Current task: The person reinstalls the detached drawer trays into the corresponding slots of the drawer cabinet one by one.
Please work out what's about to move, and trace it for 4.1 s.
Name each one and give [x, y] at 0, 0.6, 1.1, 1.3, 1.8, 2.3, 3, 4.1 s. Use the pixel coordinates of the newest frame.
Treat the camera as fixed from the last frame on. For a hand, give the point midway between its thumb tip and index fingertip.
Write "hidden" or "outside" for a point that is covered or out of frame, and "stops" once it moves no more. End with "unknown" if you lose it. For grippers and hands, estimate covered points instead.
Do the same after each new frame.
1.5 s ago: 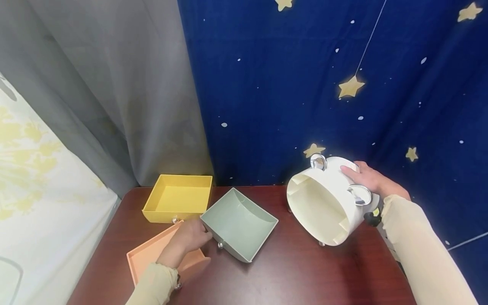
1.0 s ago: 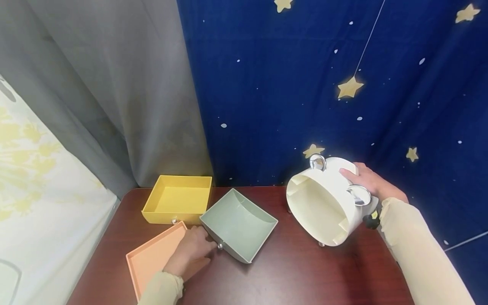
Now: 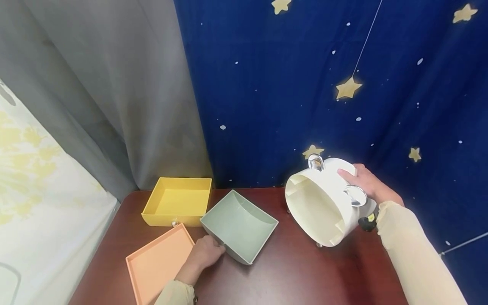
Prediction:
green drawer tray: [239, 225] [241, 224] [243, 224] [243, 224] [247, 227] [255, 227] [266, 226] [270, 227]
white drawer cabinet with silver ears: [327, 201] [327, 200] [325, 200] [324, 199] [323, 199] [320, 199] [315, 197] [313, 196]
left hand: [213, 252] [216, 247] [217, 245] [218, 244] [220, 244] [227, 243] [238, 240] [241, 240]
right hand: [343, 169] [342, 168] [342, 169] [340, 168] [340, 168] [335, 167] [330, 166] [329, 166]

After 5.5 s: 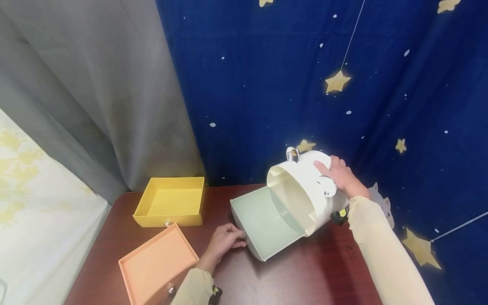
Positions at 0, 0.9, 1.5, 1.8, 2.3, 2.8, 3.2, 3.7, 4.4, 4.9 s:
green drawer tray: [266, 223] [270, 221] [273, 220] [274, 218] [278, 217] [277, 215] [278, 215] [280, 212] stops
left hand: [238, 236] [243, 236] [246, 233] [249, 231] [251, 229] [252, 227] [255, 225] [261, 223] stops

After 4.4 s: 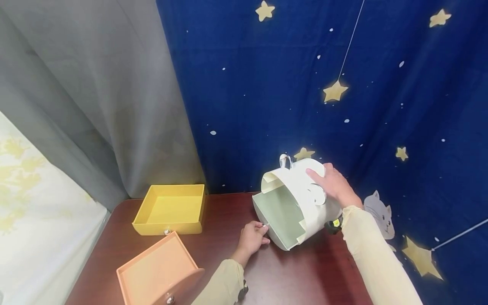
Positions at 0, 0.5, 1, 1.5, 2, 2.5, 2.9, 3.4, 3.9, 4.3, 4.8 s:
left hand: [262, 228] [263, 227] [262, 226] [262, 225] [263, 224] [262, 224] [263, 223] [264, 223] [250, 221] [230, 212] [185, 202]

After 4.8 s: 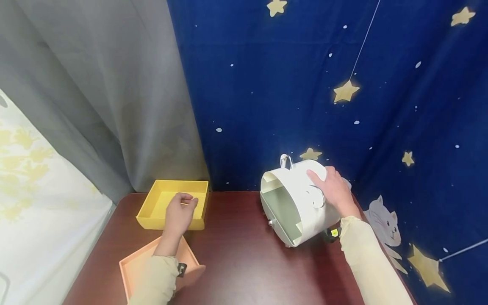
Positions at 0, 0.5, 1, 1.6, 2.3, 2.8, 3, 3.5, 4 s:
left hand: [189, 199] [166, 207] [160, 209] [159, 211] [161, 219] [166, 220] [165, 222] [159, 218] [156, 217]

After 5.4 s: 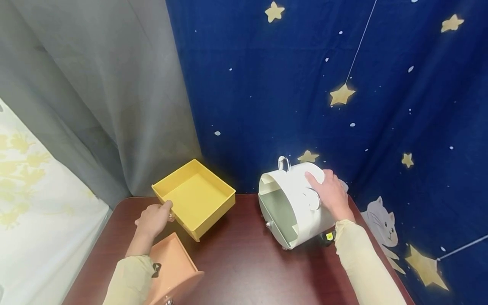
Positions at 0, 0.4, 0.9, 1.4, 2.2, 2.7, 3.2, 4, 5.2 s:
yellow drawer tray: [194, 198] [203, 196] [210, 206] [225, 207] [244, 214] [246, 215] [250, 217] [247, 215] [252, 215]
left hand: [164, 211] [174, 207] [176, 211] [191, 209] [210, 215] [212, 216] [216, 216] [214, 213] [220, 214]

